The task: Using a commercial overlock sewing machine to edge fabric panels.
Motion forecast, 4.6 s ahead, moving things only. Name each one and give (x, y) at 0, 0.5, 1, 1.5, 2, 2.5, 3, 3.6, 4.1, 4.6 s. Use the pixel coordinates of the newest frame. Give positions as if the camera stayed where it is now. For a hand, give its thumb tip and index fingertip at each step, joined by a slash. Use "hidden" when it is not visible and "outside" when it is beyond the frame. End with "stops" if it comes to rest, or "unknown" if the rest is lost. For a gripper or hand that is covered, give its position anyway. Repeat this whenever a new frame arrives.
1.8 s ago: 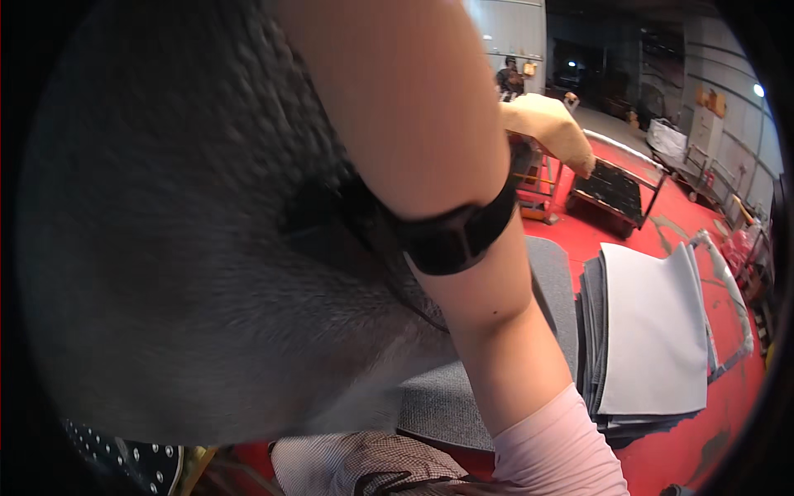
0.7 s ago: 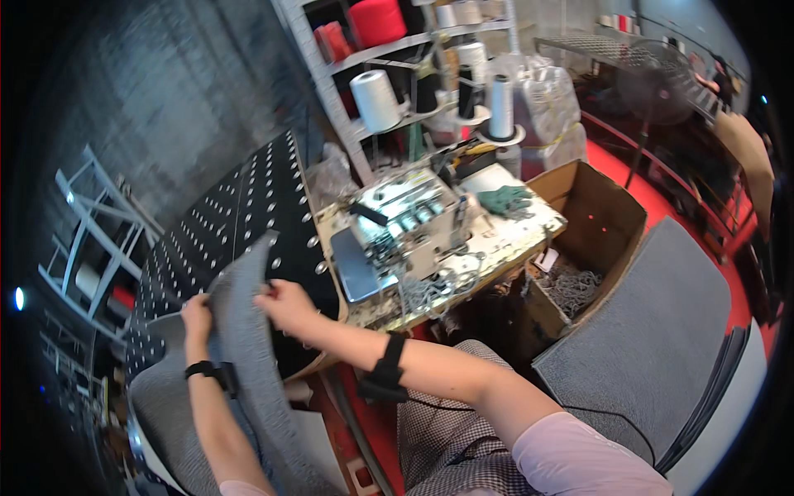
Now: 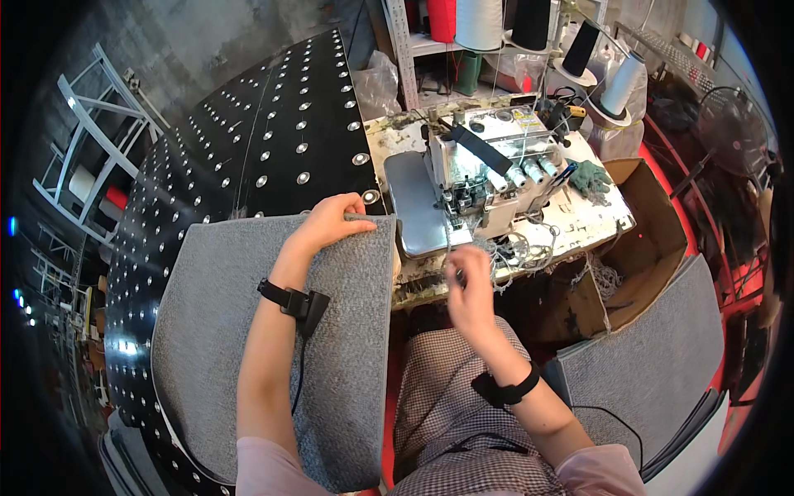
gray carpet mat: (273, 341) (295, 346) (345, 363) (353, 364) (358, 360) (358, 357) (357, 359) (358, 359) (350, 370) (344, 368)
small thread snips: (460, 277) (398, 370) (491, 361) (494, 373) (495, 364) (500, 360) (504, 402) (501, 415) (519, 420) (507, 433)
left hand: (370, 228)/(358, 217) (395, 224)/(380, 218) (434, 233)/(427, 223) (442, 240)/(440, 230) (441, 229)/(433, 225) (439, 223)/(431, 219) (438, 223)/(427, 220) (438, 221)/(429, 217) (222, 394)/(192, 387) (192, 405)/(191, 412)
right hand: (455, 272)/(453, 256) (379, 373)/(375, 361) (473, 364)/(457, 362) (475, 376)/(459, 377) (476, 369)/(461, 370) (481, 362)/(466, 364) (490, 405)/(482, 410) (486, 427)/(498, 432) (501, 435)/(490, 429) (490, 445)/(484, 446)

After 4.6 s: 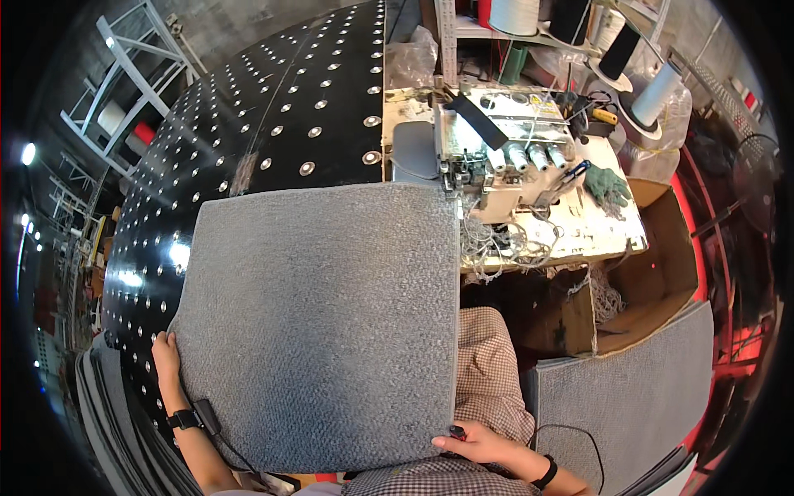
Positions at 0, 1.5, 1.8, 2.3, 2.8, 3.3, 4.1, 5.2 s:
gray carpet mat: (316, 325) (317, 278) (320, 273) (323, 269) (327, 260) (332, 249) (300, 230) (279, 242)
small thread snips: (458, 433) (466, 379) (468, 378) (465, 379) (467, 364) (479, 273) (425, 204) (422, 281)
left hand: (170, 334)/(167, 341) (160, 283)/(156, 291) (162, 280)/(159, 288) (166, 279)/(163, 288) (170, 275)/(167, 283) (186, 278)/(167, 278) (162, 242)/(151, 240) (379, 206)/(386, 201)
right hand: (435, 440)/(431, 440) (445, 387)/(434, 384) (444, 385)/(431, 379) (439, 386)/(426, 376) (437, 368)/(429, 360) (449, 276)/(445, 251) (410, 202)/(426, 176) (402, 280)/(404, 255)

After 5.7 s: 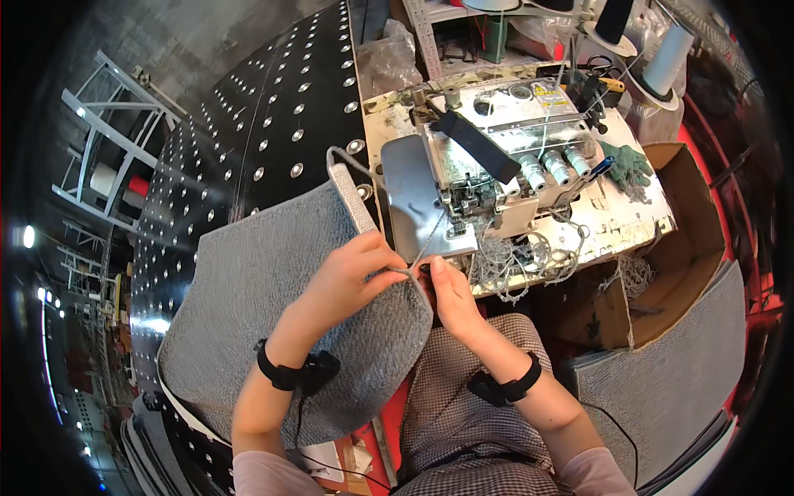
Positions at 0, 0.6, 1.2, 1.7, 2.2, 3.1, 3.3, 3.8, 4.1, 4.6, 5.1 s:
gray carpet mat: (285, 310) (280, 303) (279, 304) (278, 307) (315, 313) (351, 311) (338, 314) (341, 311) (342, 310) (344, 313) (340, 319)
small thread snips: (424, 273) (421, 268) (423, 272) (444, 311) (493, 331) (542, 253) (527, 270) (513, 284) (514, 289) (515, 290) (544, 322)
left hand: (401, 282)/(398, 270) (400, 277)/(386, 254) (403, 279)/(388, 256) (407, 284)/(398, 256) (444, 270)/(444, 230) (514, 294)/(517, 301) (512, 267)/(511, 276) (504, 257)/(501, 269) (508, 256)/(504, 270) (509, 254)/(505, 268) (505, 253)/(495, 257)
right hand: (433, 260)/(418, 278) (433, 256)/(423, 280) (433, 263)/(428, 269) (421, 307)/(428, 294) (473, 330)/(475, 315) (518, 247)/(513, 260) (543, 258)/(528, 278) (518, 270)/(521, 287) (522, 275)/(522, 291) (524, 277)/(523, 292) (513, 318)/(526, 287)

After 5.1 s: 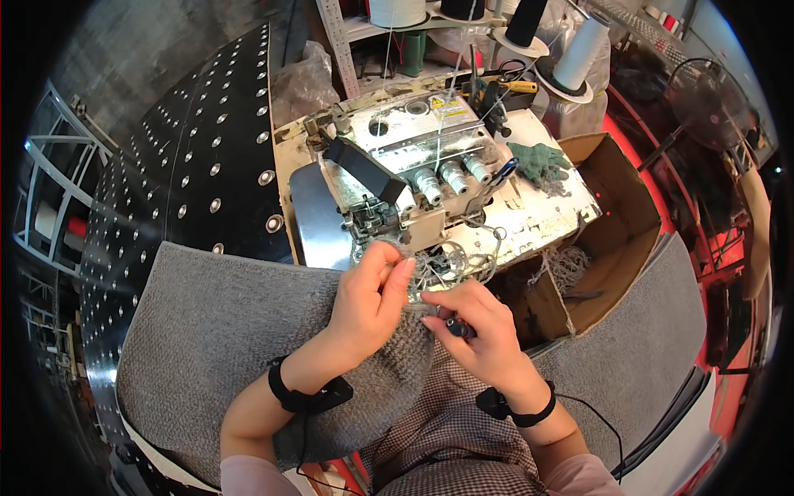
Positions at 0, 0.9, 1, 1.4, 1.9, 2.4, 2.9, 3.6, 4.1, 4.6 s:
gray carpet mat: (261, 347) outside outside (699, 367) (625, 360) (634, 364) (632, 368) (633, 367) (650, 364) (633, 359)
small thread snips: (458, 327) (541, 462) (548, 466) (590, 455) (610, 448) (620, 445) (618, 440) (629, 434) (704, 403) hidden
left hand: (409, 267)/(400, 271) (692, 414)/(674, 413) unknown
right hand: (427, 328)/(433, 296) (508, 482)/(521, 463) (517, 486)/(532, 467) unknown

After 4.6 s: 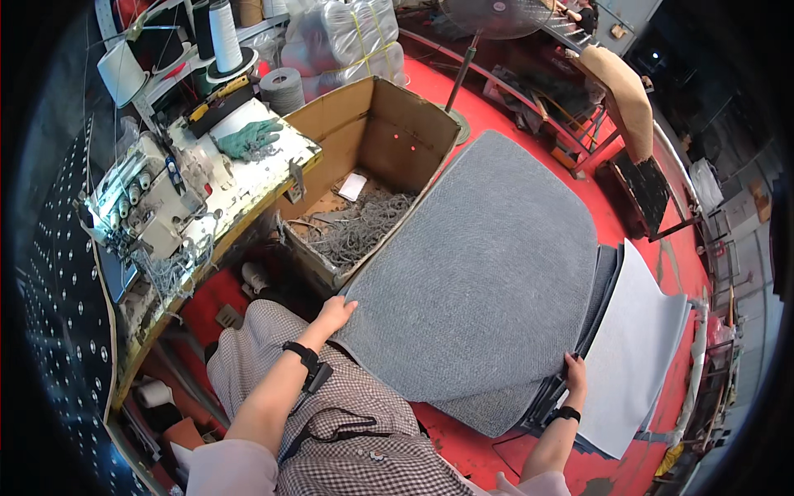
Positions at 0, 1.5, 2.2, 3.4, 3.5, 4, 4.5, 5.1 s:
gray carpet mat: (478, 273) (475, 287) (448, 254) stops
gray carpet mat: hidden hidden hidden hidden hidden (110, 462) hidden (123, 440)
small thread snips: hidden hidden (358, 290) (143, 417) (135, 409) (149, 425) (84, 291) (165, 283)
right hand: (567, 352)/(564, 353) (560, 353)/(564, 356) (354, 296)/(349, 284) (147, 430)/(140, 428) (137, 422)/(125, 413) (149, 426)/(125, 410) (81, 303)/(76, 286) (158, 296)/(151, 274)

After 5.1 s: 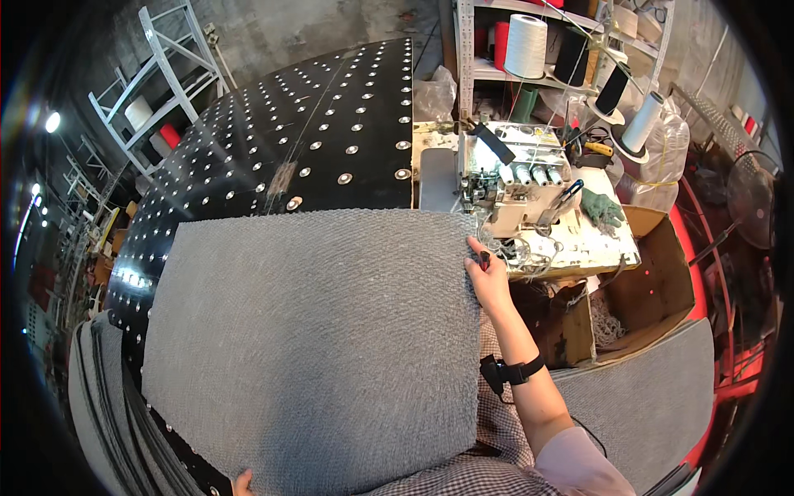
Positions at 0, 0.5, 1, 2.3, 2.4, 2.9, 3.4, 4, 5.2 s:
gray carpet mat: (316, 347) (336, 329) (348, 308) (359, 226) (359, 223) (363, 200) (356, 188) (360, 163) (328, 266)
small thread snips: (484, 259) (486, 249) (481, 312) (489, 274) (488, 274) (491, 279) (490, 261) (482, 285) (492, 251)
left hand: (231, 454)/(240, 444) (248, 457)/(247, 448) (238, 437)/(229, 427) (191, 321)/(201, 320) (193, 310)/(204, 309) (204, 265)/(212, 265) (215, 225)/(219, 224) (228, 210)/(235, 189) (206, 411)/(190, 397)
right hand: (467, 261)/(471, 238) (469, 248)/(472, 227) (468, 307)/(485, 277) (472, 267)/(483, 247) (473, 267)/(483, 244) (475, 275)/(483, 250) (477, 259)/(480, 234) (475, 288)/(473, 254) (477, 246)/(477, 232)

